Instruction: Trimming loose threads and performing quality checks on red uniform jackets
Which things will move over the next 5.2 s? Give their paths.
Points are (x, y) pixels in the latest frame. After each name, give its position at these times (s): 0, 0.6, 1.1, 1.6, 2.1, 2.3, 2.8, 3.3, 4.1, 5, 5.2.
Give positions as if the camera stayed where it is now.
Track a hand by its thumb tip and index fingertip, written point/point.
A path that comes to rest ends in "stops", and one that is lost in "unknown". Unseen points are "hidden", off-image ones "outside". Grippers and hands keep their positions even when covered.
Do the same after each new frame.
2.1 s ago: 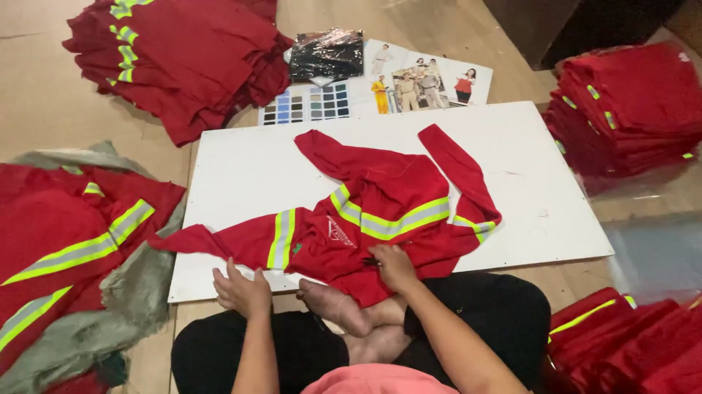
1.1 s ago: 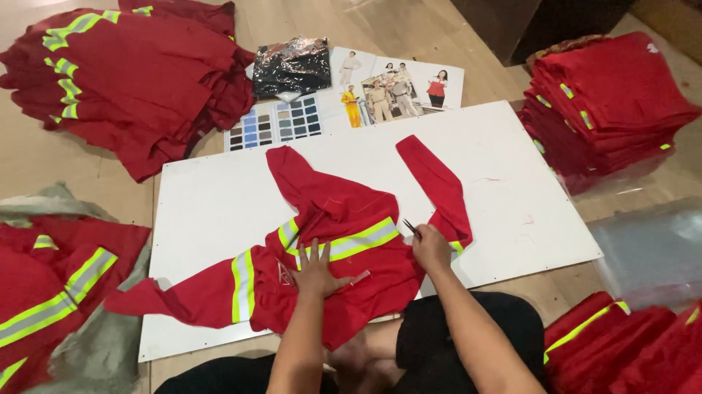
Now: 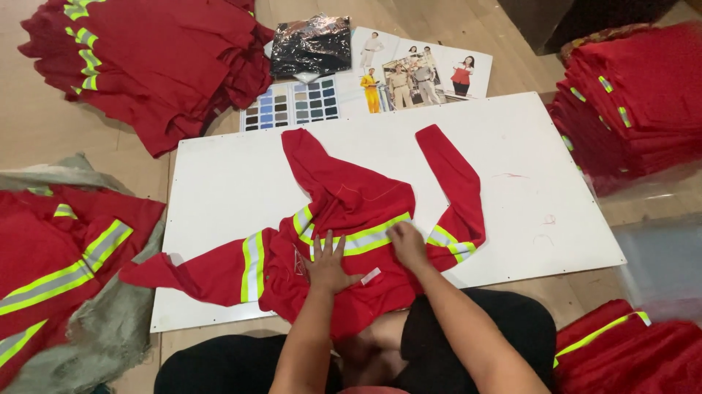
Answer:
small black thread snips: (392, 233) (396, 228) (437, 210) (452, 208) (392, 245) (386, 260) (426, 207) (455, 195) (404, 234) stops
left hand: (364, 276)/(344, 237) (364, 275)/(344, 237) (361, 274)/(343, 236) (361, 275)/(343, 238) (357, 270)/(337, 247) (345, 252)/(332, 253) (375, 265)/(370, 237) (375, 265)/(370, 239) (377, 253)/(359, 233) (396, 256)/(370, 228) (383, 251)/(384, 245)
right hand: (387, 231)/(390, 233) (396, 236)/(401, 235) (423, 218)/(427, 212) (440, 211)/(442, 205) (394, 257)/(398, 256) (389, 275)/(396, 275) (415, 212)/(418, 207) (438, 202)/(441, 202) (400, 258)/(403, 241) (402, 247)/(400, 244) (399, 239)/(400, 240)

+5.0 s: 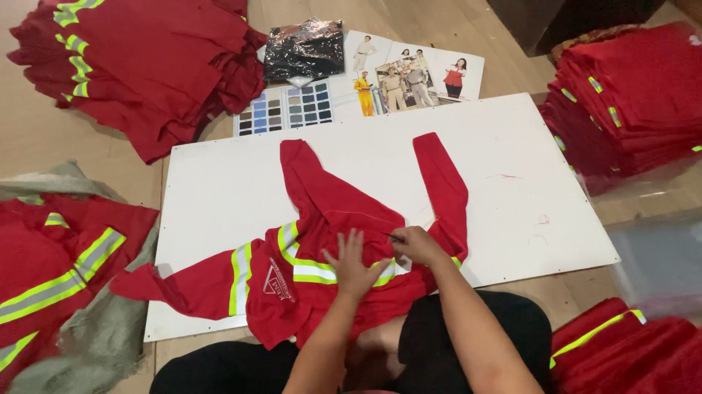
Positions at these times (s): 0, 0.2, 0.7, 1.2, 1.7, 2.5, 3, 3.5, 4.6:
small black thread snips: (396, 238) (399, 234) (387, 246) (392, 252) (394, 253) (383, 262) (386, 251) (392, 244) (398, 254)
left hand: (390, 260)/(362, 232) (377, 255)/(378, 249) (371, 260)/(370, 255) (369, 261)/(368, 254) (367, 263)/(368, 256) (360, 257)/(361, 252) (363, 255)/(366, 250) (355, 256)/(351, 248) (360, 252)/(363, 258)
right hand: (395, 251)/(393, 248) (392, 243)/(393, 244) (376, 256)/(378, 251) (383, 260)/(381, 251) (384, 255)/(384, 253) (375, 273)/(380, 267) (370, 262)/(374, 260) (381, 256)/(381, 249) (388, 253)/(388, 256)

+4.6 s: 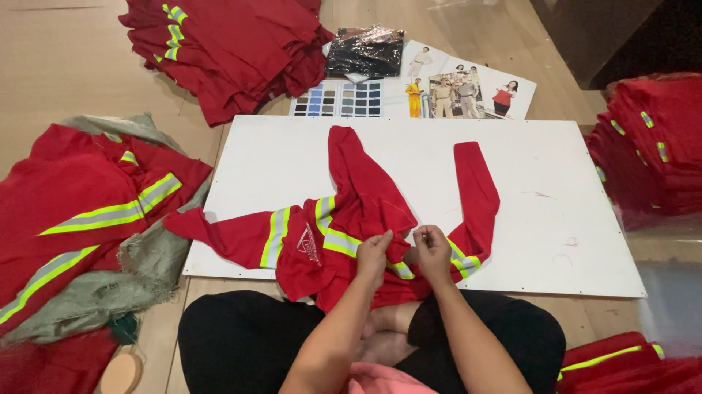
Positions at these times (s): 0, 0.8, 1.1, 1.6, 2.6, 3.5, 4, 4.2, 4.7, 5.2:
small black thread snips: (426, 236) (421, 234) (417, 240) (402, 249) (401, 237) (403, 236) (392, 242) (391, 241) (390, 242) (409, 239)
left hand: (388, 233)/(389, 239) (398, 236)/(398, 233) (401, 242)/(401, 230) (394, 250)/(396, 245) (383, 242)/(384, 242) (386, 241)/(387, 243) (376, 237)/(378, 239) (377, 237)/(378, 239) (379, 238)/(380, 240) (387, 243)/(378, 228)
right hand: (417, 234)/(416, 236) (410, 236)/(410, 239) (407, 239)/(409, 244) (394, 250)/(397, 245) (404, 244)/(404, 231) (406, 240)/(407, 235) (398, 247)/(398, 239) stops

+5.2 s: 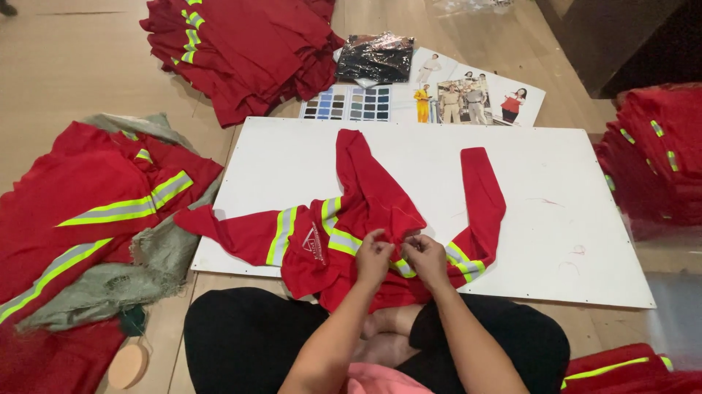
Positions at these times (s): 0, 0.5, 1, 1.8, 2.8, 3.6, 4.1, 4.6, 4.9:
red jacket with reflective stripes: (369, 231) (368, 233) (371, 234) (367, 241) (376, 228) (358, 248) (395, 248) (384, 242) (384, 243)
small black thread snips: (414, 243) (459, 230) (415, 230) (479, 206) (446, 208) (373, 231) (457, 229) (349, 234) (316, 259)
left hand: (392, 247)/(383, 232) (375, 247)/(368, 233) (376, 249)/(370, 236) (397, 221)/(401, 223) (439, 220)/(444, 210) (209, 239)/(206, 242) (142, 273)/(143, 274) (149, 273)/(154, 276) (139, 301)/(126, 312)
right hand: (404, 249)/(406, 242) (443, 230)/(446, 228) (408, 239)/(416, 227) (467, 208)/(469, 208) (431, 218)/(437, 216) (358, 239)/(373, 229) (450, 227)/(458, 228) (351, 238)/(348, 225) (312, 273)/(312, 251)

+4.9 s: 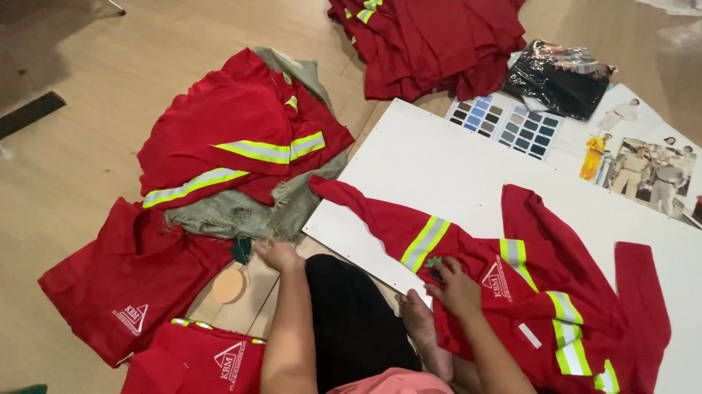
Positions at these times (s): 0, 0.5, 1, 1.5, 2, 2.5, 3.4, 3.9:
red jacket with reflective stripes: (521, 298) (524, 292) (552, 302) (556, 299) (555, 303) (561, 304) (569, 313) (560, 319)
small black thread snips: (435, 275) (462, 279) (495, 278) (494, 277) (494, 280) (511, 285) (521, 292) (503, 293)
left hand: (267, 239)/(253, 242) (392, 228)/(379, 224) (388, 222)/(387, 220) (425, 232)/(423, 230) (398, 245)/(395, 240) (367, 223)/(363, 222) (347, 240)/(341, 230) (485, 316)/(484, 279)
right hand: (427, 287)/(433, 265) (451, 285)/(459, 268) (481, 284)/(493, 269) (481, 283)/(492, 268) (480, 284)/(492, 269) (493, 285)/(506, 276) (504, 292)/(509, 293) (490, 292)/(494, 301)

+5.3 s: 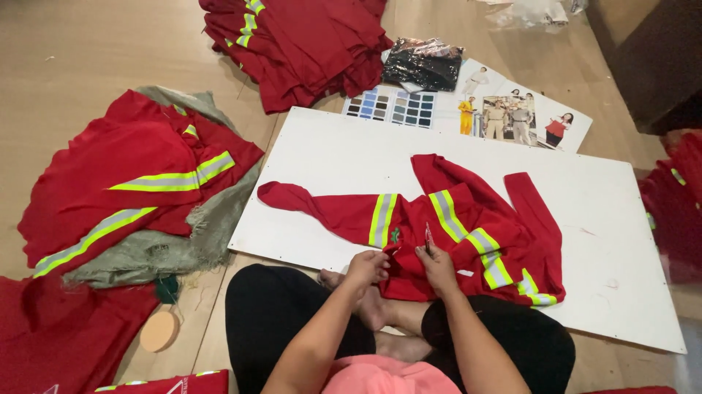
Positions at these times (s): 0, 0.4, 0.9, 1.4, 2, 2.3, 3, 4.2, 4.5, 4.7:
small black thread snips: (428, 247) (414, 261) (409, 267) (420, 262) (424, 210) (419, 214) (415, 275) stops
left hand: (383, 254)/(387, 256) (375, 245)/(380, 261) (364, 253)/(365, 254) (335, 239)/(336, 237) (210, 257)/(187, 266) (323, 240)/(326, 236) (394, 274)/(392, 274) (389, 288)/(393, 284) stops
right hand: (417, 247)/(416, 252) (402, 264)/(404, 262) (398, 268)/(402, 264) (408, 262)/(408, 260) (415, 212)/(414, 216) (410, 219)/(412, 222) (400, 272)/(402, 276) stops

